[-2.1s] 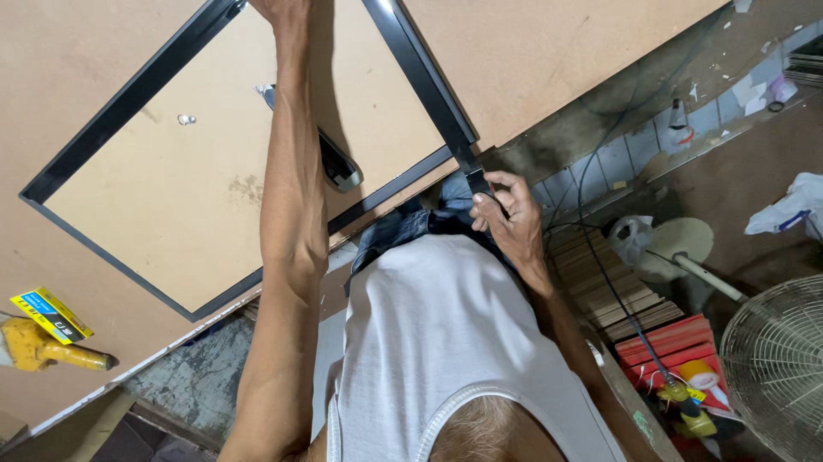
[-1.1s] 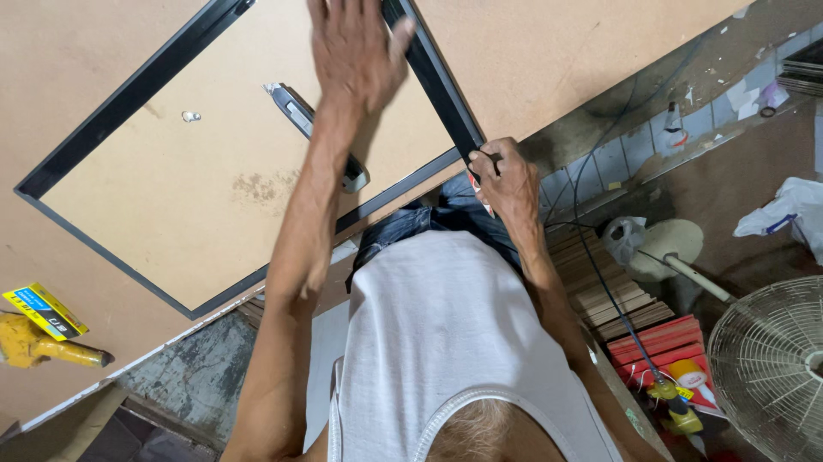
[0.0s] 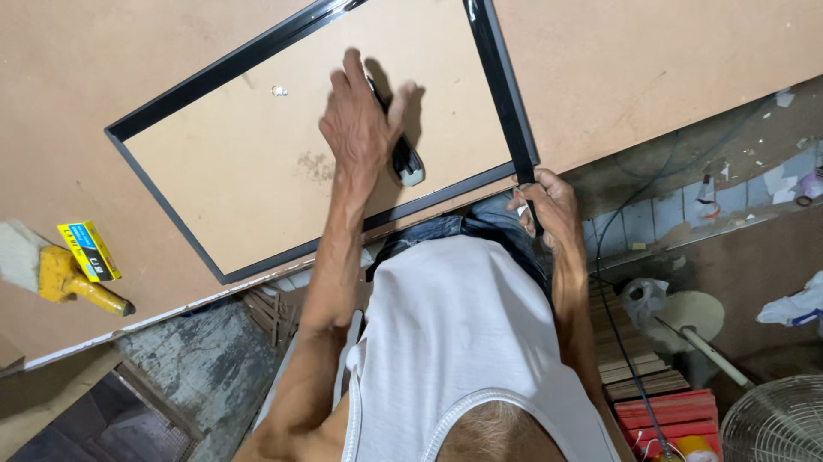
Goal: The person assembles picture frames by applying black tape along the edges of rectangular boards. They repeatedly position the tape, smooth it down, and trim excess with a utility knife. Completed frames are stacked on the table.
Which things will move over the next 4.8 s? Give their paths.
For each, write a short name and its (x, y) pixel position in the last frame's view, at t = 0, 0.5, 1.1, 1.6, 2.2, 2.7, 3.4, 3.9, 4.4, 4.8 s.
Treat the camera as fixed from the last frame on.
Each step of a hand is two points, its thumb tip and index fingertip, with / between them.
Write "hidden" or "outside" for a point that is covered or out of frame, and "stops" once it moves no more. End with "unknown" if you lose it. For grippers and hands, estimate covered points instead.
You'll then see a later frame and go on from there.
roll of black tape: (532, 214) (525, 206) (543, 206) (558, 219) (350, 237) (251, 251) (240, 246) (295, 302) (297, 289) (302, 285)
black and silver utility knife: (393, 133) (488, 179) (488, 161) (404, 136) (288, 205) stops
left hand: (411, 79)/(362, 48) (478, 197)/(517, 159) (500, 183)/(528, 149) (441, 148)/(429, 110) (330, 223)/(322, 202) (188, 127)/(184, 125) (188, 98)/(174, 86) unknown
right hand: (523, 185)/(516, 184) (518, 183)/(515, 196) (539, 199)/(536, 205) (541, 211)/(543, 207) (329, 238)/(334, 220) (242, 260)/(257, 219) (225, 245)/(242, 208) (293, 297)/(303, 284) (287, 274)/(301, 270) (296, 268)/(296, 277)

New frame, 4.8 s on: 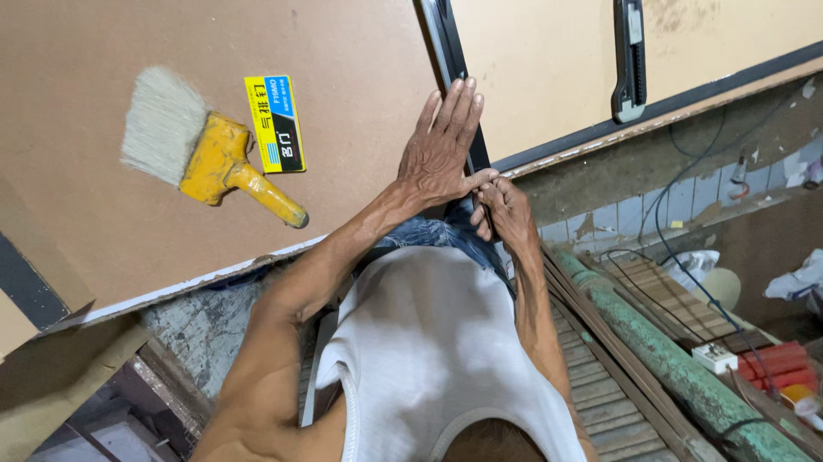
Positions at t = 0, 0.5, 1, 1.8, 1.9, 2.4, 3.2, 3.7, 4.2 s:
black picture frame with tan backing board: (598, 32) (598, 32) (598, 32) (598, 32) (598, 32) outside outside outside outside
roll of black tape: (487, 205) (478, 195) (470, 196) (477, 201) (484, 219) outside outside outside outside
black and silver utility knife: (630, 54) (630, 54) (620, 78) (444, 134) (440, 135) outside outside outside outside
left hand: (498, 167)/(478, 88) (518, 46)/outside (608, 96)/(646, 59) (464, 164)/(421, 100) (458, 166)/(419, 106) (368, 1)/outside outside outside outside
right hand: (485, 184)/(476, 197) (472, 175)/(465, 187) (464, 182)/(460, 196) (473, 189)/(466, 200) (490, 207)/(483, 216) (807, 77)/outside (795, 51)/outside outside outside

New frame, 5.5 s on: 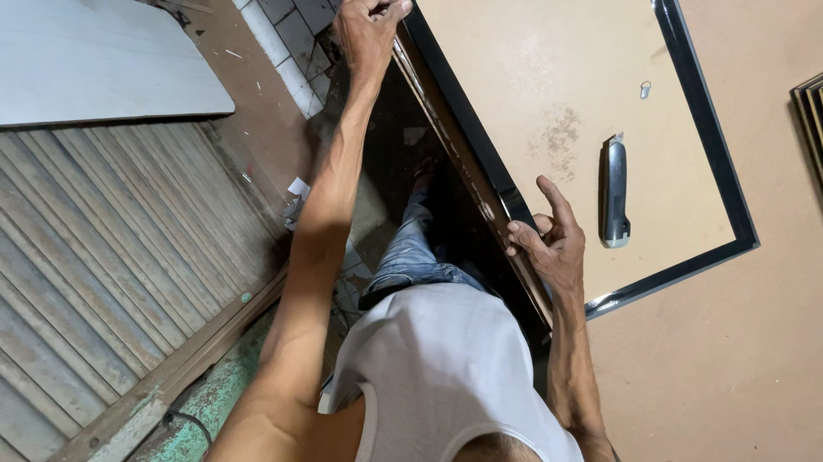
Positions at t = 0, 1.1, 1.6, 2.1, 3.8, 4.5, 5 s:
roll of black tape: (530, 231) (592, 366) (587, 354) (585, 344) (569, 341) (565, 347) (608, 346)
black and silver utility knife: (615, 191) (615, 191) (615, 191) (615, 191) (612, 251) (549, 346) (528, 297)
right hand: (513, 222)/(542, 179) (585, 354)/(595, 344) (583, 342)/(586, 338) (582, 330)/(580, 329) (560, 314)/(557, 313) (561, 315)/(556, 320) (581, 334)/(608, 325)

